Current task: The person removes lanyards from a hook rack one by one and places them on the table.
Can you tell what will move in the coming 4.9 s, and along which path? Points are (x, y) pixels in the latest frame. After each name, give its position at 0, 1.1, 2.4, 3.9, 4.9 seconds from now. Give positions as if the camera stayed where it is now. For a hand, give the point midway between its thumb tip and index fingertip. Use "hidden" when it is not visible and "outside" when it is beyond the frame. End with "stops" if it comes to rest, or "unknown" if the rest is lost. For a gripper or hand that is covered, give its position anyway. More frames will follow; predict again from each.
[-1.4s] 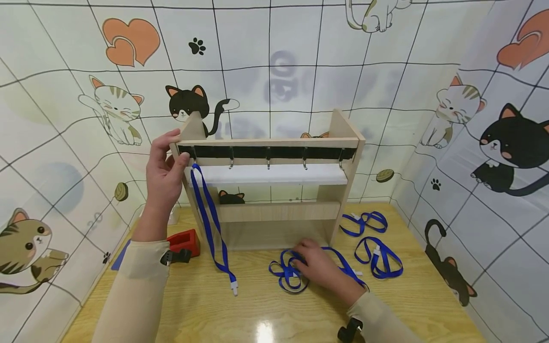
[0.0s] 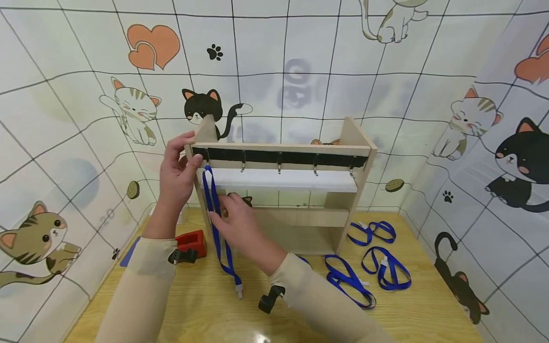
blue lanyard with white clip: (218, 230) (219, 231) (240, 230) (238, 263) (250, 283)
right hand: (214, 208) (214, 207) (242, 199) (238, 240) (251, 265)

